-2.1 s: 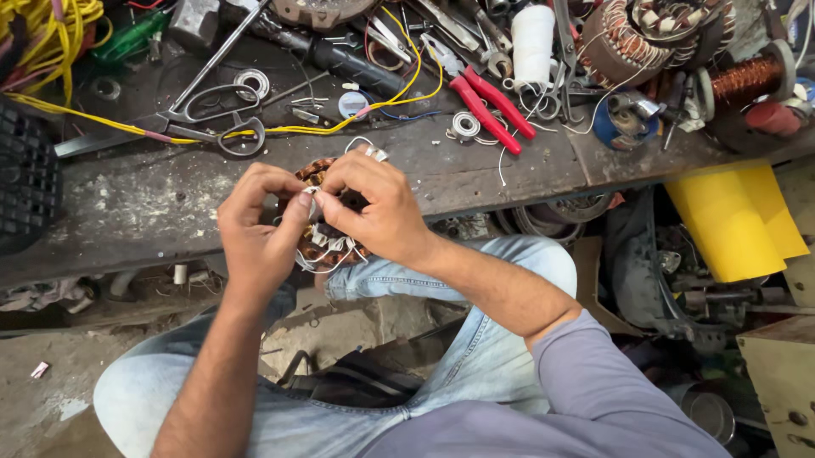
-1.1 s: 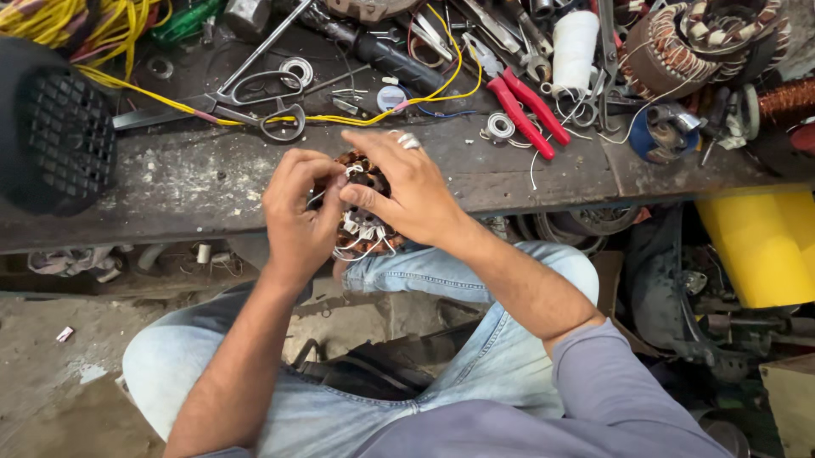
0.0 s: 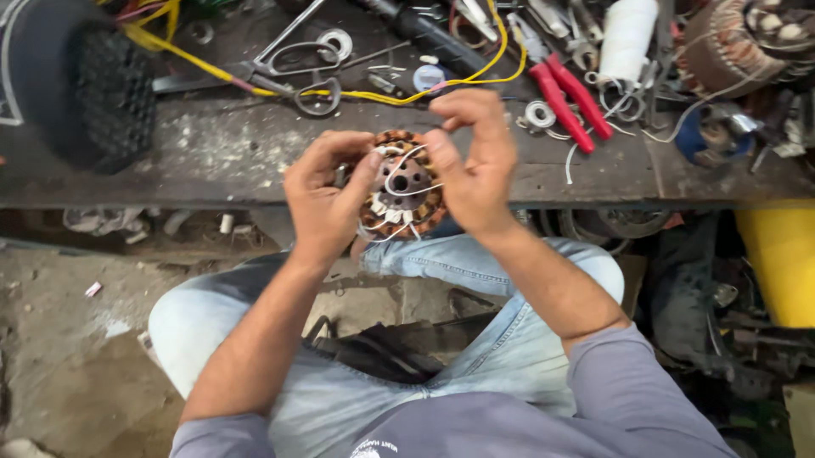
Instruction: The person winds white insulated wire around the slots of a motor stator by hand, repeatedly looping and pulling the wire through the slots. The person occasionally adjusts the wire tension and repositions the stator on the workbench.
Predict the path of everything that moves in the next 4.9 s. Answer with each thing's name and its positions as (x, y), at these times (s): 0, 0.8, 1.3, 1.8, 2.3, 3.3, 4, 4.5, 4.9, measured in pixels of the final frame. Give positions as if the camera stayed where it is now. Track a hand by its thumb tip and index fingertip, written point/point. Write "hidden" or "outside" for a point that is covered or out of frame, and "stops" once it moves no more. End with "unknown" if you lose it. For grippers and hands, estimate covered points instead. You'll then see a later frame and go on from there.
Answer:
white insulated wire: (400, 170) (384, 173) (388, 172) (389, 164) (384, 164) (388, 178) (389, 174) (382, 185) (387, 175)
left hand: (375, 157)/(369, 143) (381, 163)/(379, 154) (382, 165)/(377, 153) (384, 170)/(384, 157) (380, 168)/(375, 158) (383, 169)/(381, 159) (384, 176)/(383, 165) (386, 188)/(382, 176) (383, 184)/(378, 174)
right hand: (428, 131)/(440, 105) (393, 159)/(394, 145) (398, 162)/(400, 155) (398, 162)/(402, 151) (395, 165)/(392, 154) (394, 171)/(393, 156) (396, 171)/(398, 160) (397, 182)/(396, 170) (401, 179)/(399, 170)

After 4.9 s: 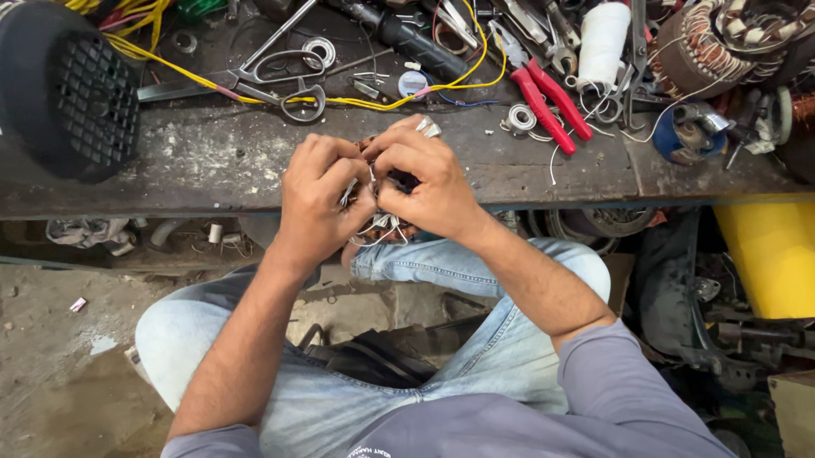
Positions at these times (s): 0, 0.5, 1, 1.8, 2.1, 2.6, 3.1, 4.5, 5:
left hand: (367, 187)/(361, 177) (367, 183)/(361, 173) (368, 178)/(369, 162) (374, 177)/(366, 164) (368, 168)/(368, 149) (353, 162)/(347, 152) (361, 167)/(358, 150) (362, 172)/(363, 136) (367, 184)/(378, 138)
right hand: (384, 182)/(382, 173) (380, 181)/(381, 172) (386, 173)/(390, 166) (383, 172)/(386, 164) (386, 160)/(392, 155) (387, 170)/(392, 162) (372, 163)/(375, 150) (372, 169)/(376, 159) (376, 170)/(389, 167)

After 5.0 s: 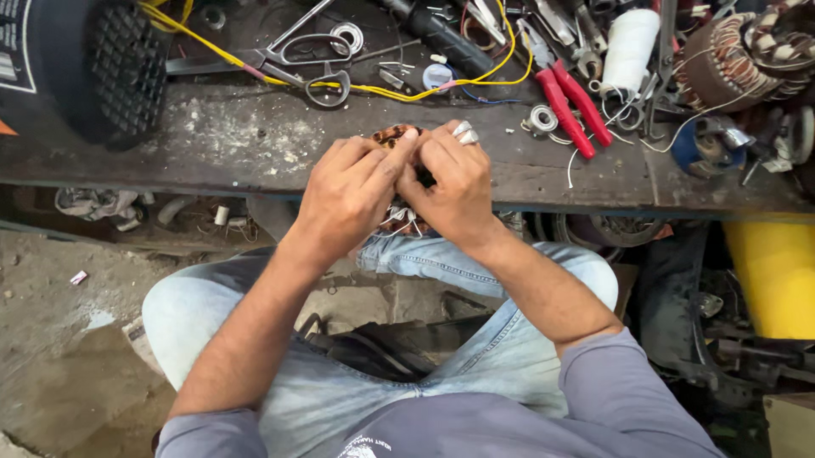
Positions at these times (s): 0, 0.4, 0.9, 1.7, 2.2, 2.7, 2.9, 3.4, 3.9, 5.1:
white insulated wire: (396, 171) (396, 170) (396, 170) (394, 191) (392, 196) (396, 171) (396, 171) (397, 169) (399, 177) (401, 186)
left hand: (395, 176)/(412, 129) (394, 175)/(414, 129) (392, 161)/(399, 134) (400, 170)/(395, 160) (395, 171)/(386, 170) (391, 160)/(383, 160) (394, 164)/(386, 160) (394, 170)/(389, 160) (394, 179)/(394, 166) (397, 187)/(392, 175)

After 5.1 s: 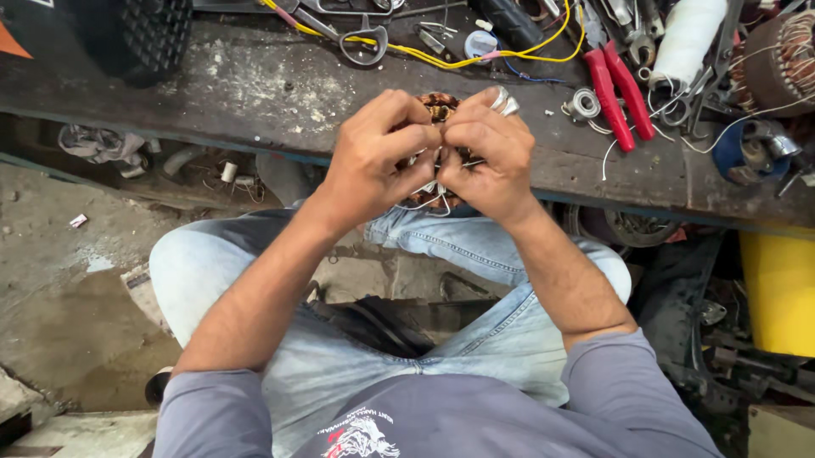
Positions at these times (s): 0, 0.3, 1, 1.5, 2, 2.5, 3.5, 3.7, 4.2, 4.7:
white insulated wire: (438, 156) (440, 151) (439, 140) (434, 146) (431, 137) (429, 138) (426, 149) (427, 149) (424, 140) (429, 139)
left hand: (434, 156)/(431, 142) (434, 156)/(433, 138) (425, 152)/(433, 138) (429, 155)/(428, 137) (427, 154)/(432, 136) (417, 149)/(420, 136) stops

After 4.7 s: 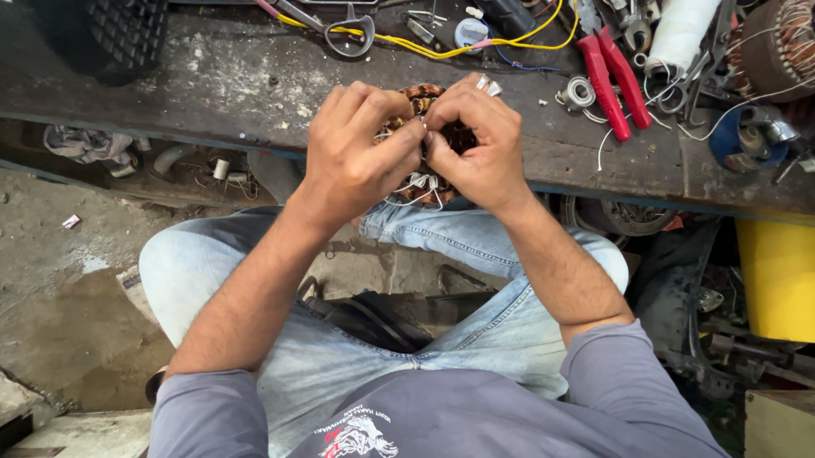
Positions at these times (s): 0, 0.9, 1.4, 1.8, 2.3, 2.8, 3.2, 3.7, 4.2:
left hand: (411, 144)/(414, 128) (411, 135)/(412, 117) (416, 140)/(416, 125) (417, 145)/(418, 130) (421, 141)/(415, 130) (416, 138)/(409, 124) (415, 143)/(410, 129) (424, 141)/(414, 131) (433, 128)/(427, 119)

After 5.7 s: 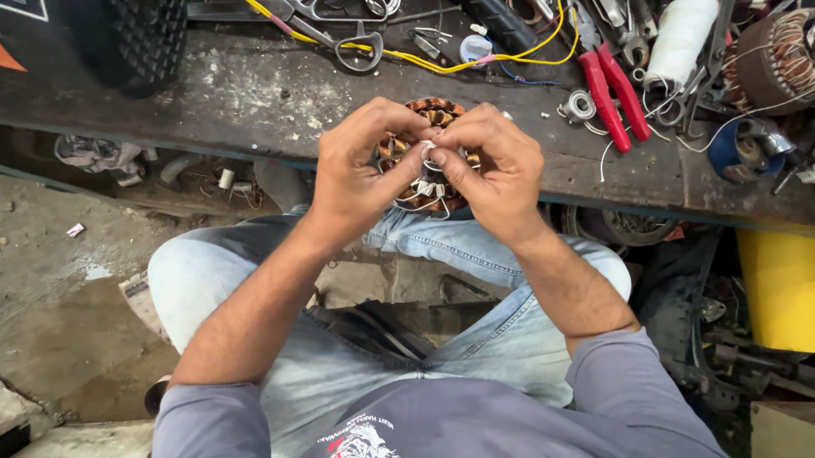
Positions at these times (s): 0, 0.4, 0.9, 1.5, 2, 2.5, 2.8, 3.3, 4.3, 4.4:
copper-wound motor stator: (429, 158) (434, 157) (441, 149) (434, 153) (437, 141) (433, 146) (455, 141) (468, 130) stops
white insulated wire: (428, 154) (433, 150) (432, 163) (429, 152) (437, 138) (432, 137) (441, 138) (483, 102) (472, 111) (467, 113)
left hand: (424, 146)/(423, 128) (428, 144)/(425, 129) (428, 145)/(430, 130) (417, 149)/(413, 139) (420, 120)/(429, 106) (413, 119)/(413, 115) (435, 134)/(434, 126) (469, 91)/(479, 87) (456, 116)/(465, 98) (459, 120)/(463, 100)
right hand: (436, 153)/(442, 141) (437, 155)/(445, 138) (440, 156)/(445, 146) (428, 154)/(439, 152) (456, 112)/(463, 116) (443, 118)/(454, 122) (439, 143)/(452, 134) (468, 147)/(469, 143) (470, 112)/(470, 105) (468, 115)/(470, 112)

